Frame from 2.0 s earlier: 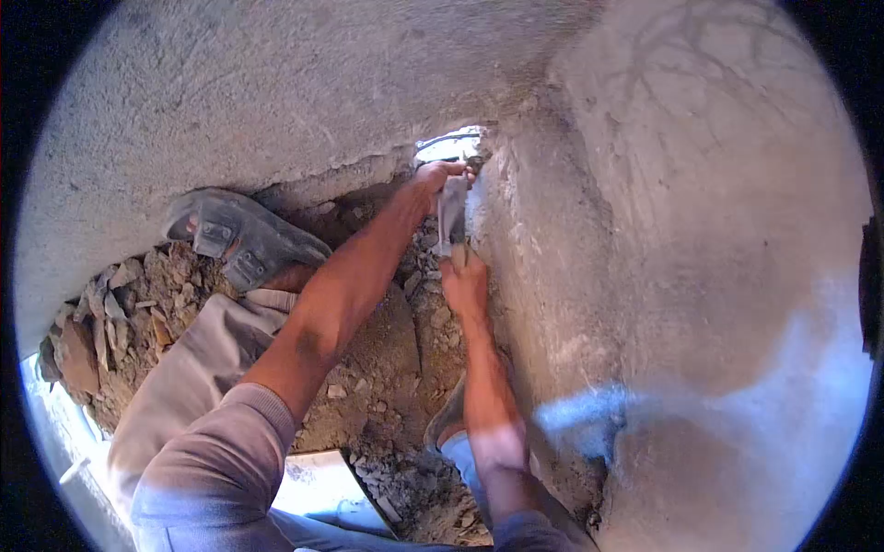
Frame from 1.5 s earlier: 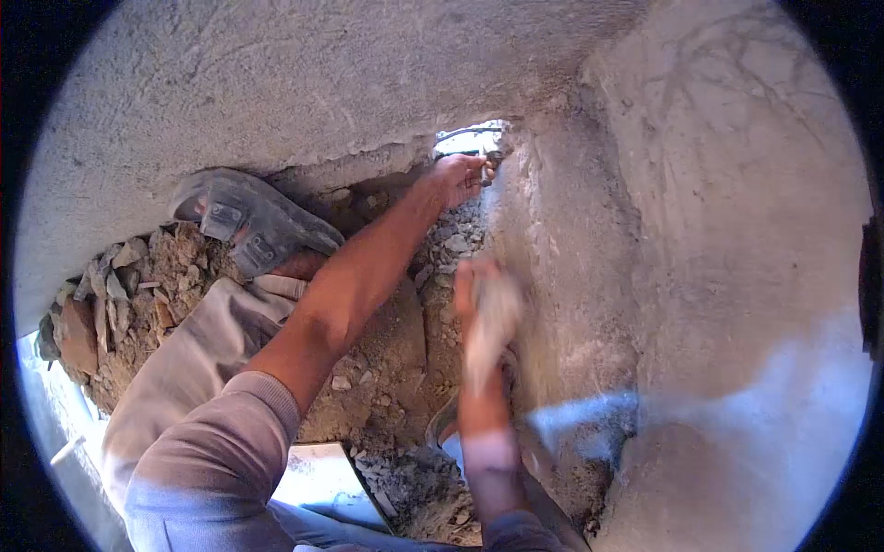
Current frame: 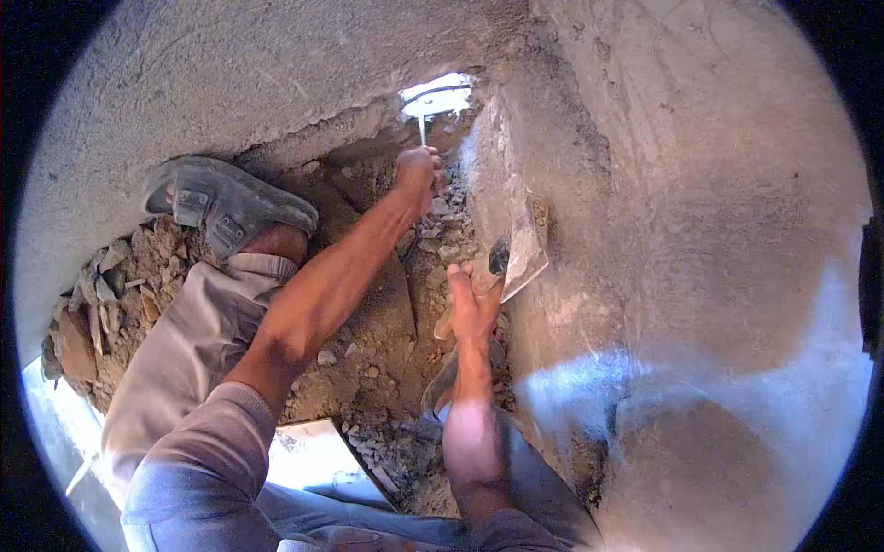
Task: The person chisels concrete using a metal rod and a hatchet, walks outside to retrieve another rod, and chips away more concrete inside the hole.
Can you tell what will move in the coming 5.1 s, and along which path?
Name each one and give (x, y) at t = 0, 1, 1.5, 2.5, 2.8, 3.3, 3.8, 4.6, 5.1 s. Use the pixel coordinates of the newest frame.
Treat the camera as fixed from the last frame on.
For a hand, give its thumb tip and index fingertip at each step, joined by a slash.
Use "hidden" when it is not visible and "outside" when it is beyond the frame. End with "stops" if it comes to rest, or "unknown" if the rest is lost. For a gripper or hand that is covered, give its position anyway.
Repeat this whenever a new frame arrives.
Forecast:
hatchet with wooden handle: (500, 265) (487, 262) (485, 256) (486, 150) (472, 133) (527, 214) (444, 160) (498, 225) (469, 231)
metal chisel rod: (423, 139) (424, 153) (428, 135) (441, 106) (445, 107) (442, 113) (443, 119) (444, 129) (443, 152)
left hand: (428, 151)/(436, 152) (421, 173)/(429, 184) (428, 137)/(443, 143) (426, 100)/(434, 99) (427, 103)/(434, 101) (427, 107)/(441, 103) (425, 102)/(438, 96) (441, 120)/(453, 121) (442, 177)/(455, 183)
right hand: (454, 270)/(461, 279) (446, 276)/(456, 273) (446, 275)/(460, 266) (459, 188)/(467, 180) (456, 165)/(470, 168) (455, 196)/(461, 188) (446, 180)/(452, 191) (470, 239)/(470, 250) (441, 255)/(453, 254)

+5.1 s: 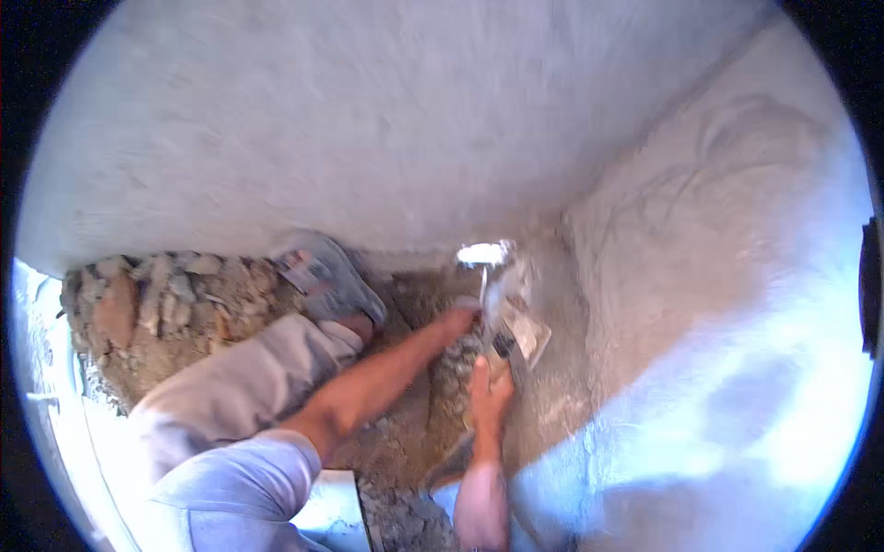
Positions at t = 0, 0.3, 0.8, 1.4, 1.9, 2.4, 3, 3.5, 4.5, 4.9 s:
hatchet with wooden handle: (500, 348) (509, 372) (533, 512) outside outside outside outside outside (444, 537) (467, 409)
metal chisel rod: (483, 293) (473, 302) (441, 329) (340, 412) (259, 387) (294, 354) (374, 437) (396, 461) (257, 458) (300, 468)
left hand: (480, 311)/(487, 317) (476, 369)/(480, 380) (440, 432)/(444, 423) (354, 442)/(343, 396) (252, 378)/(270, 356) (299, 335)/(308, 327) (408, 415)/(406, 379) (423, 455)/(424, 417) (237, 462)/(279, 429) (299, 499)/(300, 484)
right hand: (481, 360)/(486, 361) (480, 384)/(480, 390) (509, 516)/(509, 503) outside outside outside outside outside outside/(434, 539) (465, 440)/(481, 426)

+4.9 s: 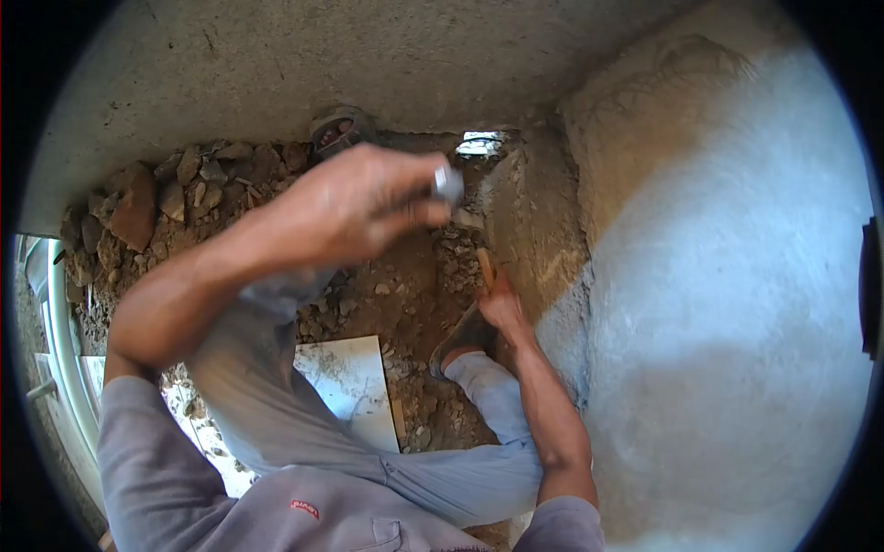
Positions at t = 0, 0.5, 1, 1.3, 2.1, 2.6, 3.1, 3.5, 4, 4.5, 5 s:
hatchet with wooden handle: (483, 258) (474, 210) (477, 192) (483, 162) (451, 197) (486, 215) (453, 232) (443, 265) (451, 293) (452, 296) (455, 289)
metal chisel rod: (445, 186) (355, 239) (338, 236) (329, 231) (320, 233) (304, 216) (339, 209) (390, 203) (371, 157) (477, 164) (435, 107)
left hand: (437, 220)/(434, 211) (368, 306)/(395, 291) (337, 313)/(380, 279) (331, 306)/(373, 276) (318, 301)/(362, 277) (301, 278)/(356, 242) (350, 266)/(372, 253) (384, 223)/(385, 210) (389, 170)/(371, 173) (491, 184)/(480, 175) (442, 73)/(428, 82)
right hand: (484, 286)/(496, 275) (492, 213)/(496, 214) (495, 196)/(504, 194) (496, 170)/(505, 165) (464, 196)/(472, 191) (502, 197)/(504, 189) (450, 246)/(449, 259) (434, 277)/(433, 286) (439, 305)/(439, 307) (436, 312)/(438, 309) (441, 305)/(439, 306)

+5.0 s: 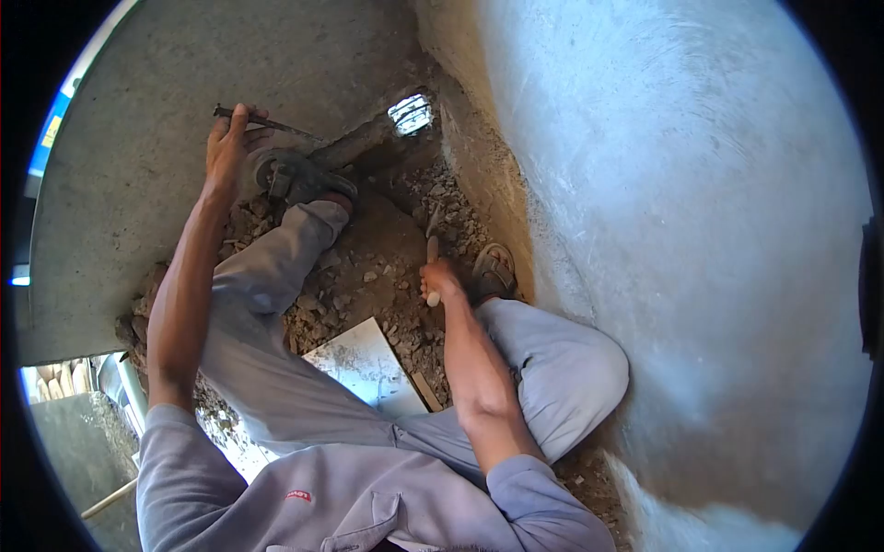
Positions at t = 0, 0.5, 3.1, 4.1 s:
hatchet with wooden handle: (432, 248) (416, 164) (359, 140) (335, 169)
metal chisel rod: (265, 123) (223, 148) hidden hidden
left hand: (243, 105)/(257, 111) (203, 134)/(219, 137) (111, 79)/(103, 78) unknown
right hand: (424, 269)/(425, 271) (439, 211)/(448, 199) (372, 167)/(385, 160) (355, 189)/(387, 181)

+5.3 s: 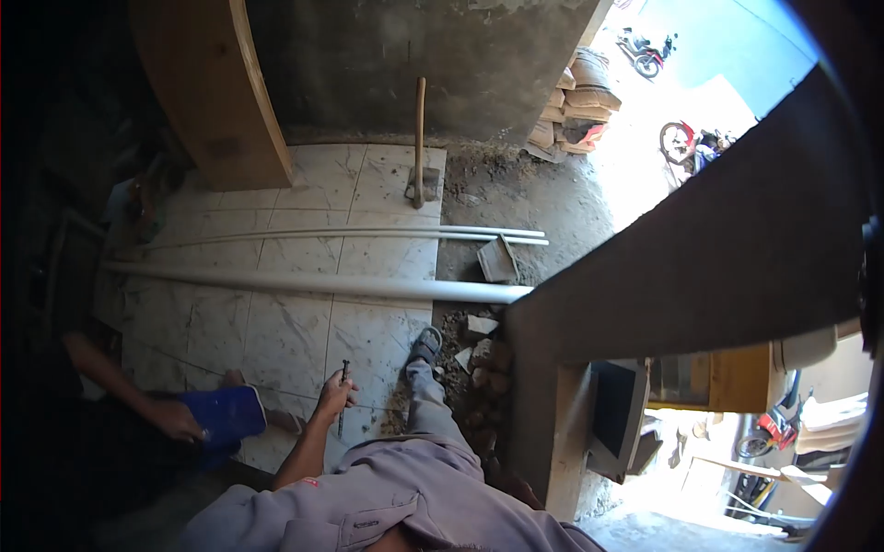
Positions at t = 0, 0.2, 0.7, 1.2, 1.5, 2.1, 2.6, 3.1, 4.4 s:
hatchet with wooden handle: (496, 424) (506, 383) (555, 215) (565, 194) (594, 201) (673, 232) (683, 268) (705, 282) (714, 366)
metal chisel rod: (344, 386) (316, 302) (393, 164) (452, 84) hidden hidden hidden (773, 252) (769, 385)
left hand: (350, 381)/(351, 374) (323, 303)/(324, 303) (342, 277)/(341, 284) (465, 81)/(463, 87) (465, 131)/(461, 137) (582, 154)/(577, 155) (651, 174)/(647, 171) (774, 251)/(770, 254) (770, 386)/(768, 387)
right hand: (489, 471)/(491, 473) (502, 399)/(504, 401) (545, 231)/(553, 236) (553, 190)/(559, 202) (581, 196)/(585, 208) (669, 228)/(667, 234) (681, 257)/(680, 270) (702, 269)/(706, 282) (717, 358)/(717, 357)

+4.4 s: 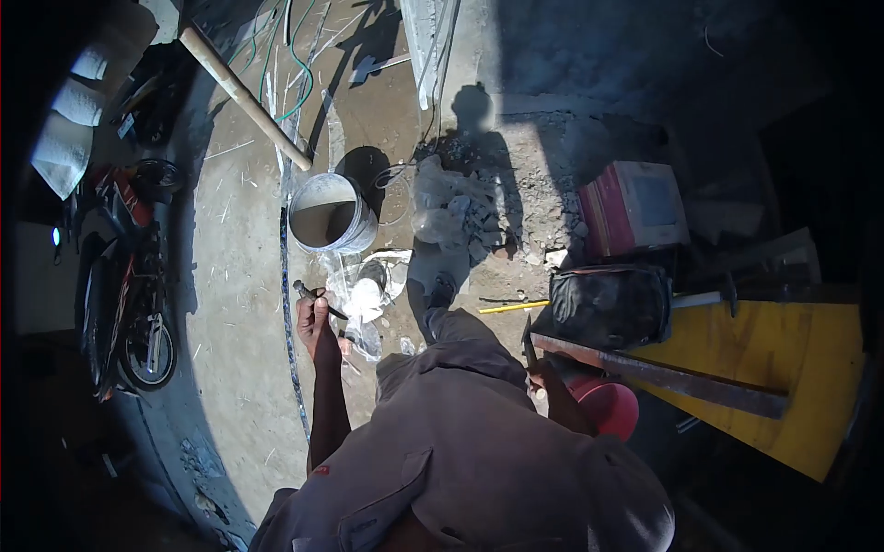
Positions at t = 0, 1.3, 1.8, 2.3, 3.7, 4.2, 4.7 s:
hatchet with wooden handle: (530, 352) (635, 97) (672, 134) (658, 150) (663, 141) stops
metal chisel rod: (319, 302) (590, 31) (648, 86) (654, 126) hidden (661, 140) (652, 141)
left hand: (321, 300)/(324, 296) (597, 35)/(597, 40) (650, 87)/(648, 91) (655, 127)/(656, 128) (661, 138)/(662, 142) (660, 137)/(659, 140) (654, 137)/(656, 141)
right hand: (524, 372)/(526, 372) (619, 88)/(621, 94) (668, 131)/(666, 135) (653, 149)/(654, 152) (660, 139)/(661, 145) stops

